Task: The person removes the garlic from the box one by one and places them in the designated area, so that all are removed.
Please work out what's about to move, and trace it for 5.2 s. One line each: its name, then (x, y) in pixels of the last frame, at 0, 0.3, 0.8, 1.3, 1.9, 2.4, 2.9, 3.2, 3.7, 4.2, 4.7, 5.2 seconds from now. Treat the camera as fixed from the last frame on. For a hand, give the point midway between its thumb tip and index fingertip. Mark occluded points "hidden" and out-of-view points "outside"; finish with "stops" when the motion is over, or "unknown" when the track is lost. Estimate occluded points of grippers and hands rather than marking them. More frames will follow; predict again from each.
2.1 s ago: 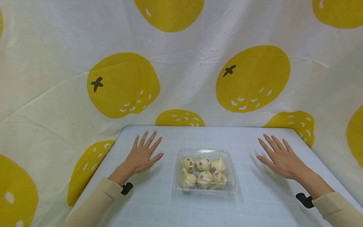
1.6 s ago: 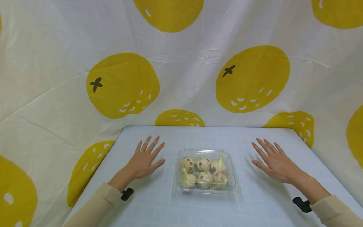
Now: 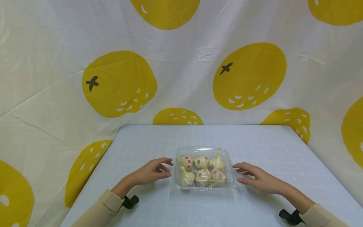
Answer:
clear plastic clamshell box: (203, 169) (203, 169) (203, 169) (203, 169) (203, 169) (203, 169) (203, 170) (202, 169) (201, 168) (203, 166) (201, 161) (201, 161)
left hand: (171, 169) (171, 176) (171, 179) (172, 182) (172, 188) (172, 189) (173, 190) (172, 189) (173, 190) (173, 188) stops
right hand: (236, 175) (235, 181) (236, 186) (236, 188) (236, 191) (236, 194) (236, 193) (235, 194) (235, 193) (233, 192) (233, 191) (233, 188)

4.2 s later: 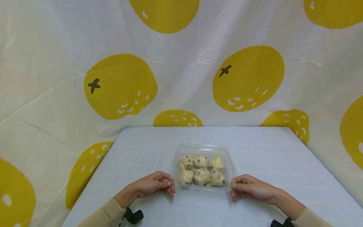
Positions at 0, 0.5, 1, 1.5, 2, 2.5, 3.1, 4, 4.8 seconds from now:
left hand: (173, 188) (173, 189) (172, 186) (172, 174) (174, 160) (176, 156) stops
right hand: (233, 192) (233, 191) (233, 188) (232, 180) (229, 167) (217, 163) (204, 161) (198, 163) (198, 160)

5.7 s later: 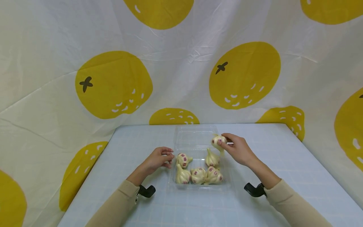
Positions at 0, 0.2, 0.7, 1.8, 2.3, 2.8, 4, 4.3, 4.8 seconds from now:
garlic bulb with purple marks: (220, 142) (225, 139) (234, 134) (232, 137) stops
right hand: (220, 140) (226, 137) (235, 131) (234, 134) (232, 134) (232, 135) (241, 139) (241, 140) (235, 144)

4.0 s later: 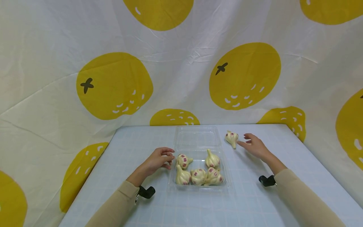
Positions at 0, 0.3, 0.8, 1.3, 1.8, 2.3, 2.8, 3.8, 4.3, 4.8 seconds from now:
garlic bulb with purple marks: (183, 161) (183, 161) (183, 161) (183, 161) (183, 161) (183, 161) (183, 161) (183, 163) (185, 158) (192, 153)
right hand: (242, 139) (241, 140) (236, 145) (223, 151) (203, 158) (189, 162) (183, 160) (180, 162) (181, 158) (189, 153)

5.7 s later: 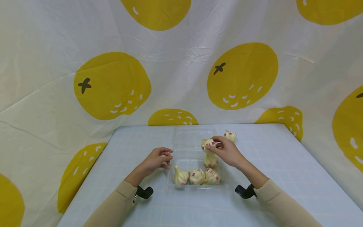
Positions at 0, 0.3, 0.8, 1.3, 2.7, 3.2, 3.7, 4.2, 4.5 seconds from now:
garlic bulb with purple marks: (208, 145) (218, 143) (235, 138) (246, 134) (244, 136) stops
right hand: (209, 144) (219, 141) (237, 134) (248, 130) (245, 134) (245, 136) (247, 137) (243, 140) (237, 146)

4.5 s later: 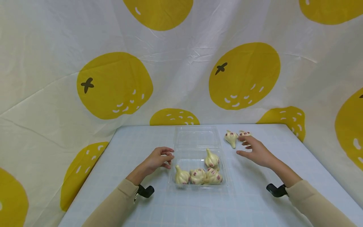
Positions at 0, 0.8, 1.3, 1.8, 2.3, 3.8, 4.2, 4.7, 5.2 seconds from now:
garlic bulb with purple marks: (212, 160) (212, 160) (205, 159) (205, 159) (206, 159) (195, 163) (195, 162) (197, 157) (206, 151)
right hand: (238, 146) (215, 161) (210, 162) (210, 165) (205, 162) (197, 163) (194, 165) (196, 160) (205, 153)

